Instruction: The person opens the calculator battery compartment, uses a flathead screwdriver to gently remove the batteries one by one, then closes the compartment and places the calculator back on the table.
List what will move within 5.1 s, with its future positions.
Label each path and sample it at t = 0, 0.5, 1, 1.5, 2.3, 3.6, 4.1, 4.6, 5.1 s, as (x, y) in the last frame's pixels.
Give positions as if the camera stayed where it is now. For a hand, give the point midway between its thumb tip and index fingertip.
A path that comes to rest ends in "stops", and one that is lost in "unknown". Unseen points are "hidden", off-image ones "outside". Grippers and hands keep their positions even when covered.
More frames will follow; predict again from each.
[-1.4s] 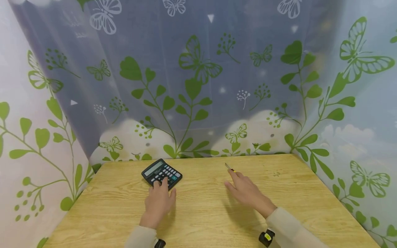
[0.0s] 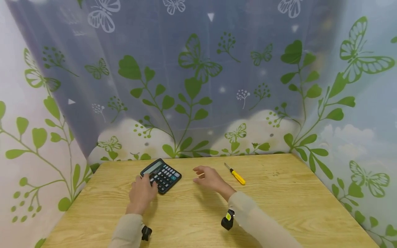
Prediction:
left hand: (154, 176) (147, 177) (145, 173) (145, 171) (145, 169) (146, 169) (147, 170) (149, 172) (151, 171)
right hand: (194, 173) (189, 172) (186, 172) (184, 172) stops

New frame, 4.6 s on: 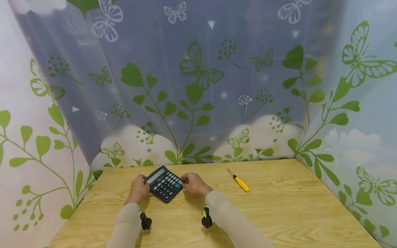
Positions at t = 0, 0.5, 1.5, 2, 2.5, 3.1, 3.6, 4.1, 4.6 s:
black calculator: (164, 184) (166, 184) (174, 188) (175, 189) (176, 188) (178, 184) (179, 181) (180, 178) (181, 177)
left hand: (151, 178) (154, 178) (161, 176) (162, 182) (164, 181) (166, 177) (168, 174) (173, 170) (176, 171)
right hand: (183, 178) (184, 178) (189, 179) (189, 180) (190, 179) (191, 178) (192, 177) (193, 179) (193, 182)

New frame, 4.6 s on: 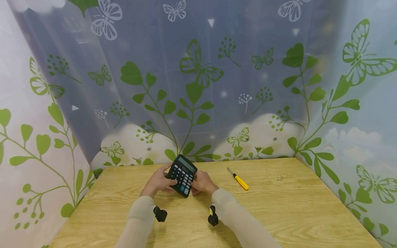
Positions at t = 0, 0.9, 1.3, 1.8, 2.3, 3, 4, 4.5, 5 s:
black calculator: (181, 176) (181, 173) (184, 171) (186, 171) (190, 169) (193, 169) (195, 174) (196, 176) (197, 180)
left hand: (176, 170) (176, 167) (179, 166) (183, 166) (187, 169) (189, 172) (192, 177) (192, 179) (194, 184)
right hand: (193, 180) (196, 167) (195, 155) (196, 153) (196, 155) (196, 160) (198, 164) (200, 166) (201, 168)

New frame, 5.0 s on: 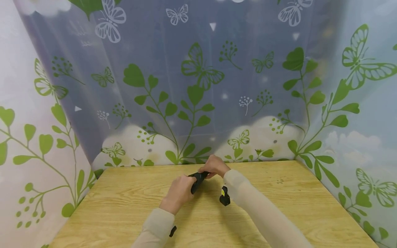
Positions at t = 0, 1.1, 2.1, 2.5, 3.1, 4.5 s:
left hand: (194, 186) (187, 181) (185, 172) (188, 174) (189, 176) (188, 177)

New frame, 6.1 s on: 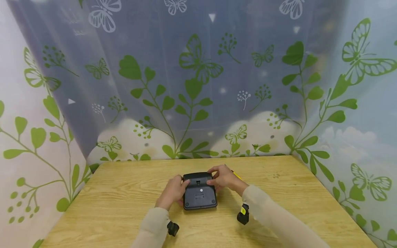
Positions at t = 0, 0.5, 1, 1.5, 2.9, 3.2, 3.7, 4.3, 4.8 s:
black calculator: (200, 191) (201, 195) (202, 200) (203, 201) stops
left hand: (188, 178) (189, 183) (190, 187) (193, 185) (193, 187) stops
right hand: (207, 175) (207, 179) (208, 184) (209, 186) stops

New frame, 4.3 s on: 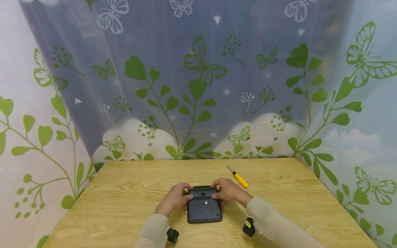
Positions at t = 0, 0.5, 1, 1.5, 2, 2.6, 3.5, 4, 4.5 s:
right hand: (211, 190) (211, 189) (206, 186) (201, 189) stops

